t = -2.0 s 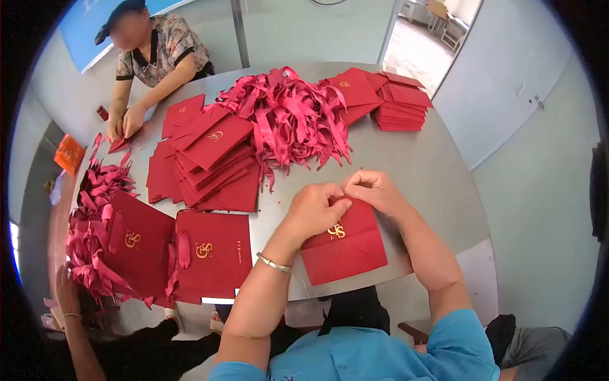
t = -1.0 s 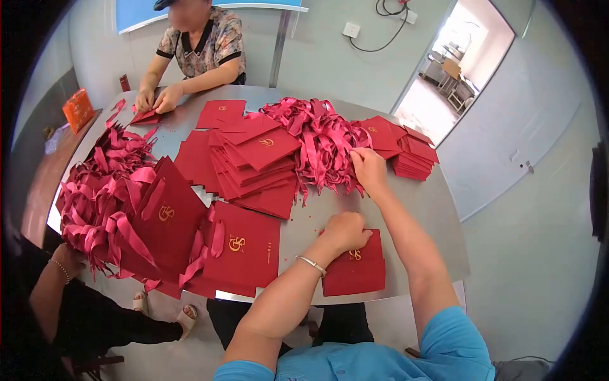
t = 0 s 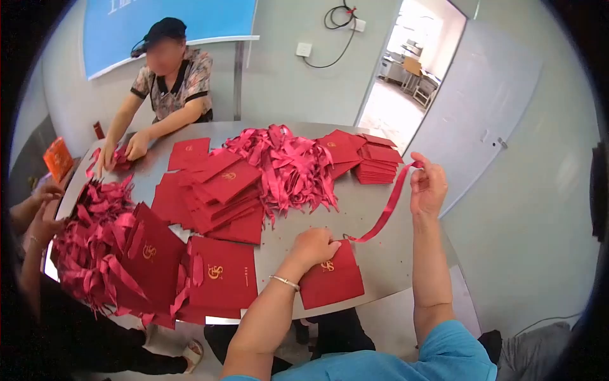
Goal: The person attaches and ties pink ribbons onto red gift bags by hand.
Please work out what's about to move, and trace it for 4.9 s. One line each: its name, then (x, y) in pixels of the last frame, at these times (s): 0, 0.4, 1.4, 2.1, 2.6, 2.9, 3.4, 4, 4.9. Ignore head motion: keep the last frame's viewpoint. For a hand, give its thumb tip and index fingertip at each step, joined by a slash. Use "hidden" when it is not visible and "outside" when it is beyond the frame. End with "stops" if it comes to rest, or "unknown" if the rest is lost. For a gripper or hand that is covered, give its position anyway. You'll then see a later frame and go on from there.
red gift bag with gold logo: (331, 276) (329, 277) (327, 277) (327, 278) (328, 278) (330, 274) (331, 275) (330, 276) (339, 260)
pink satin ribbon: (390, 206) (382, 211) (344, 224) (351, 235) (350, 237) (358, 230) (369, 219) hidden hidden
left hand: (339, 245)/(329, 244) (337, 246)/(326, 245) (334, 246)/(325, 247) (336, 246)/(326, 247) (336, 247)/(327, 247) (336, 243)/(327, 245) (336, 241)/(327, 243) (337, 242)/(327, 245) (339, 224)/(331, 233)
right hand: (431, 162)/(426, 173) (404, 166)/(403, 164) (349, 209)/(348, 209) (342, 210)/(342, 211) (339, 213)/(339, 211) (337, 218)/(336, 216) (333, 225)/(332, 224) (336, 221)/(335, 220) (351, 205)/(347, 214)

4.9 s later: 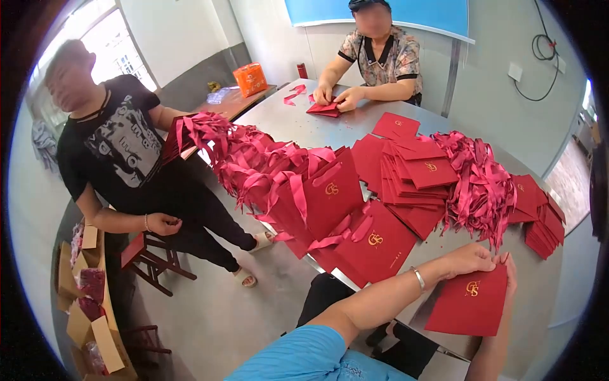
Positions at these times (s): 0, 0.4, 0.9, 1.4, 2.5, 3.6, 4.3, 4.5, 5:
left hand: (494, 267)/(483, 272) (493, 262)/(485, 268) (494, 260)/(485, 267) (492, 269)/(482, 272) (495, 271)/(485, 272) (401, 318)/(409, 303) (401, 315)/(411, 307) (391, 328)/(404, 323) (361, 319)/(371, 306)

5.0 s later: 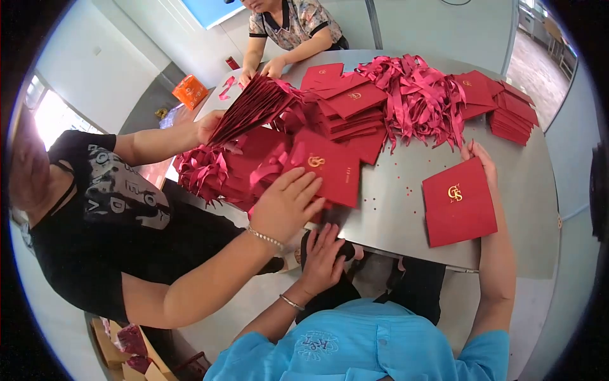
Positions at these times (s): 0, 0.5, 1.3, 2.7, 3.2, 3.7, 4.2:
left hand: (341, 257)/(342, 240) (333, 251)/(332, 234) (348, 250)/(346, 231) (332, 248)/(327, 229) stops

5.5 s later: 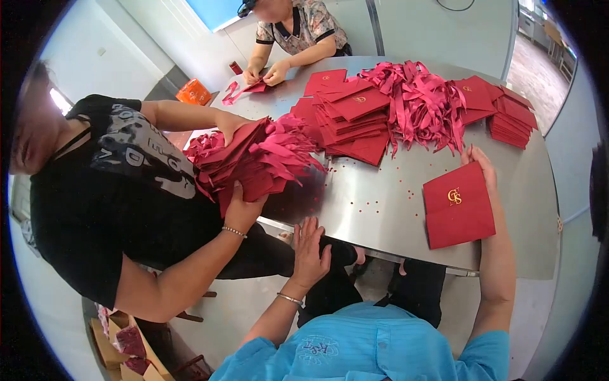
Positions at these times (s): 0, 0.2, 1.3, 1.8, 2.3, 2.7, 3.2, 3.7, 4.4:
red gift bag with gold logo: (459, 206) (458, 205) (459, 205) (458, 206) (460, 207) (457, 207) (441, 211) (436, 217) (421, 224)
pink satin ribbon: hidden hidden hidden hidden hidden (496, 185) (490, 187) (492, 181) (466, 211)
left hand: (327, 246)/(322, 227) (327, 246)/(323, 227) (280, 209)/(266, 197) (306, 210)/(293, 194) (414, 190)/(416, 175) (448, 167)/(451, 164) (442, 176)/(445, 179) (435, 181)/(434, 183) (433, 193)/(430, 198)
right hand: (475, 147)/(470, 156) (475, 147)/(469, 158) (474, 146)/(468, 155) (474, 147)/(469, 158) (472, 152)/(465, 161) (470, 149)/(462, 156) (453, 153)/(448, 154) (448, 163)/(444, 158) (462, 156)/(459, 153)

